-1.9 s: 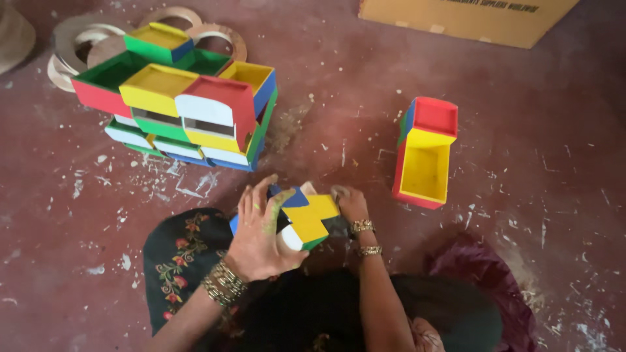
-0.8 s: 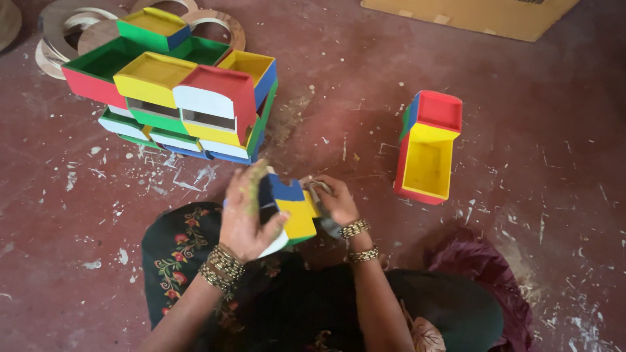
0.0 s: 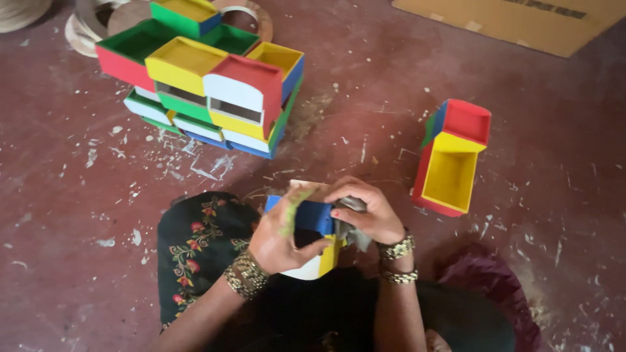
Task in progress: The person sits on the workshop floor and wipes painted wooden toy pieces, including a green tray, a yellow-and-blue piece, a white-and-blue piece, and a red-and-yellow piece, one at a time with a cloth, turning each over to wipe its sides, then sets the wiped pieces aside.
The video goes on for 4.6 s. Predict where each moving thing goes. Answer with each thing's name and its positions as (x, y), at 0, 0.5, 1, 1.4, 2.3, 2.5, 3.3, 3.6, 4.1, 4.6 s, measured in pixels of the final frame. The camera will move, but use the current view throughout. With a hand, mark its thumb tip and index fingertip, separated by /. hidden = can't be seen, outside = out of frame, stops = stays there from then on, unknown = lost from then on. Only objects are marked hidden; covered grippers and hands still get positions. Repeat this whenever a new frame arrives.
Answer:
green, yellow and blue wooden toy truck: (311, 227) (318, 232) (315, 229) (304, 236) (282, 218) (276, 218) (282, 214) (295, 215) (303, 210) (334, 199)
grey wiping cloth: (352, 223) (361, 225) (356, 226) (341, 230) (347, 213) (313, 211) (330, 194) (339, 195) (354, 194) (388, 184)
left hand: (329, 244)/(308, 185) (342, 247)/(326, 188) (327, 241)/(317, 190) (303, 244)/(299, 200) (256, 210)/(250, 175) (251, 204)/(247, 173) (255, 190)/(256, 166) (270, 191)/(276, 168) (293, 189)/(285, 157) (303, 236)/(301, 195)
right hand: (331, 214)/(327, 202) (345, 216)/(339, 210) (340, 210)/(333, 201) (322, 216)/(321, 213) (351, 178)/(346, 174) (315, 185)/(313, 177) (325, 190)/(332, 188) (350, 185)/(344, 186) (373, 185)/(360, 181) (413, 174)/(394, 163)

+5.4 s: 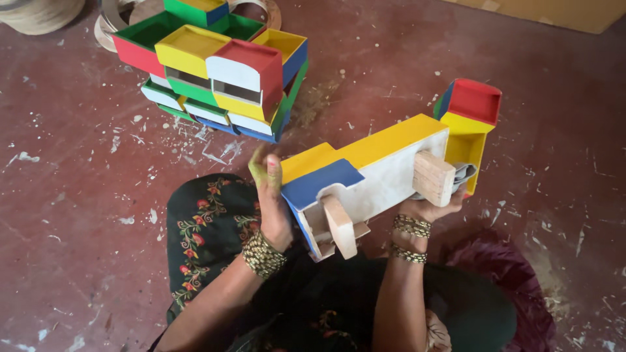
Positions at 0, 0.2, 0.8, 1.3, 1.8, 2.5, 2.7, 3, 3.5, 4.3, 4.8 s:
green, yellow and blue wooden toy truck: (366, 179) (367, 179) (359, 166) (316, 121) (346, 135) (364, 141) (360, 141) (355, 150) (330, 178) (321, 167) (310, 153)
grey wiping cloth: (460, 177) (462, 178) (467, 173) (343, 150) (395, 160) (414, 165) (411, 165) (392, 177) (383, 164) (362, 135) (351, 154)
left hand: (270, 161)/(271, 145) (265, 173)/(287, 158) (292, 197)/(264, 152) (260, 168)/(289, 156) (278, 171)/(283, 155) (298, 191)/(281, 145) (293, 194)/(281, 148) (305, 185)/(275, 141) (311, 171)/(292, 147) (309, 151)/(294, 133) (294, 140)/(276, 127)
right hand: (469, 184)/(457, 153) (475, 183)/(466, 154) (496, 166)/(481, 135) (354, 160)/(347, 145) (430, 159)/(426, 122) (387, 156)/(442, 132) (385, 156)/(439, 133) (393, 163)/(401, 148) (356, 181)/(347, 175) (352, 158)/(353, 132) (348, 167)/(349, 144)

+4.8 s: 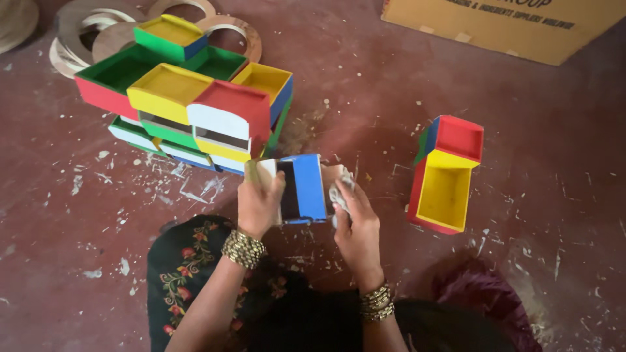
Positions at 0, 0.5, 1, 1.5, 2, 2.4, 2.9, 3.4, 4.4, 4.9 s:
green, yellow and blue wooden toy truck: (298, 189) (298, 177) (326, 210) (332, 212) (302, 214) (293, 217) (305, 220) (306, 216) (303, 214) (312, 200)
grey wiping cloth: (341, 191) (339, 192) (366, 172) (373, 192) (311, 227) (332, 230) (339, 240) (335, 238) (338, 236) (355, 227)
left hand: (280, 174)/(261, 161) (278, 160)/(263, 150) (329, 192)/(308, 165) (326, 196)/(310, 167) (294, 177)/(280, 167) (267, 182)/(262, 181) (286, 185)/(280, 173) (287, 181)/(280, 165) (289, 181)/(279, 159) (277, 185)/(270, 159)
right hand: (339, 204)/(340, 181) (338, 203)/(341, 176) (345, 203)/(350, 190) (372, 200)/(378, 190) (311, 226)/(314, 218) (333, 215)/(338, 211) (355, 200)/(357, 196) (347, 194)/(348, 194) (351, 197)/(359, 197) (370, 193)/(367, 199)

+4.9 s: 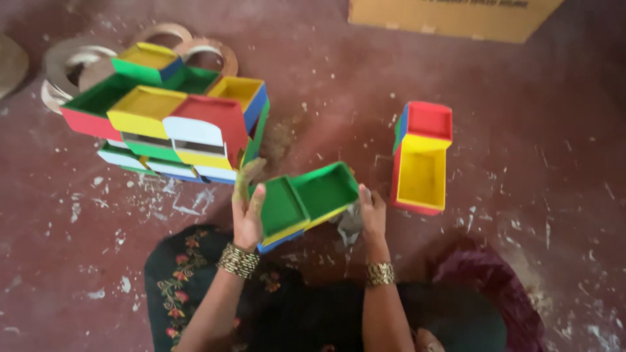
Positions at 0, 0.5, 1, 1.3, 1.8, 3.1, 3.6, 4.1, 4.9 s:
green, yellow and blue wooden toy truck: (303, 200) (302, 199) (309, 196) (309, 197) (312, 190) (313, 181) (314, 178) (315, 178) (307, 179)
grey wiping cloth: (351, 223) (352, 221) (374, 212) (361, 219) (326, 231) (300, 193) (270, 185) (301, 169) (279, 182)
left hand: (263, 187)/(255, 164) (245, 181)/(252, 167) (267, 180)/(269, 172) (268, 173)/(272, 167) (271, 177)/(269, 168) (313, 225)/(269, 178) (317, 221)/(287, 180) (315, 224)/(271, 179) (301, 221)/(261, 179)
right hand: (361, 188)/(360, 194) (364, 191)/(370, 204) (393, 187)/(391, 189) (380, 191)/(378, 193) (329, 231)/(332, 219) (301, 208)/(302, 187) (281, 201)/(268, 186) (306, 191)/(300, 176) (291, 203)/(281, 190)

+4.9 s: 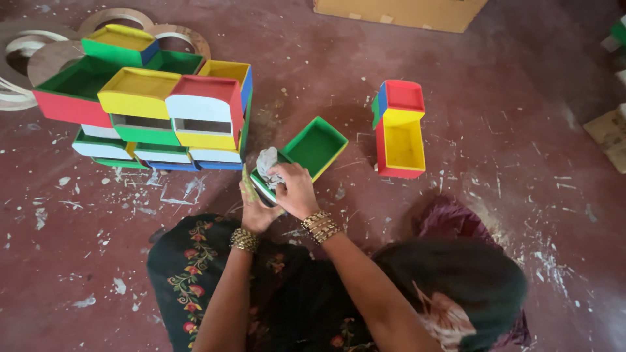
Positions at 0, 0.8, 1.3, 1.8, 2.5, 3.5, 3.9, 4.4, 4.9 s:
green, yellow and blue wooden toy truck: (301, 156) (287, 145) (281, 109) stops
red and yellow wooden toy truck: (400, 128) (400, 128) (396, 133) (393, 137) (339, 159) (328, 191) (325, 198) (322, 201) (327, 195)
grey wiping cloth: (268, 166) (319, 183) (370, 178) (362, 177) (286, 194) (357, 155) (350, 162) (364, 173) (329, 183)
left hand: (289, 204)/(245, 167) (300, 193)/(246, 180) (300, 149)/(235, 154) (288, 163)/(237, 157) (302, 190)/(311, 182) (283, 198)/(265, 184) (277, 207)/(274, 194) (276, 208)/(274, 196) (276, 201)/(278, 194)
right hand: (281, 186)/(270, 173) (335, 157)/(333, 158) (365, 172)/(380, 168) (363, 179)/(366, 149) (284, 178)/(279, 175) (358, 169)/(370, 140) (355, 185)/(350, 164) (363, 184)/(369, 171) (331, 198)/(327, 180)

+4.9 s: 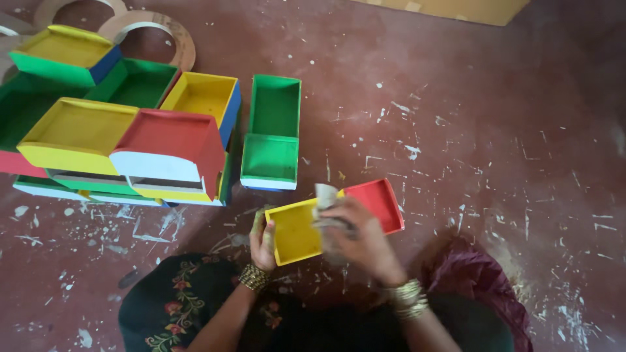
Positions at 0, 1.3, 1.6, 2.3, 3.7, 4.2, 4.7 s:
red and yellow wooden toy truck: (328, 223) (341, 221) (342, 220) (343, 217) (308, 217) (314, 213) (311, 219)
grey wiping cloth: (331, 217) (323, 212) (302, 226) (297, 219) (353, 196) (376, 205) (349, 181)
left hand: (271, 222)/(274, 212) (273, 220)/(278, 211) (275, 215)/(283, 210) (278, 215)/(285, 209) (252, 213)/(260, 210) stops
right hand: (332, 235)/(328, 215) (315, 233)/(315, 224) (307, 220)/(304, 208) (295, 233)/(292, 222) (335, 224)/(341, 195) (406, 177)/(388, 181) (324, 211)/(334, 187)

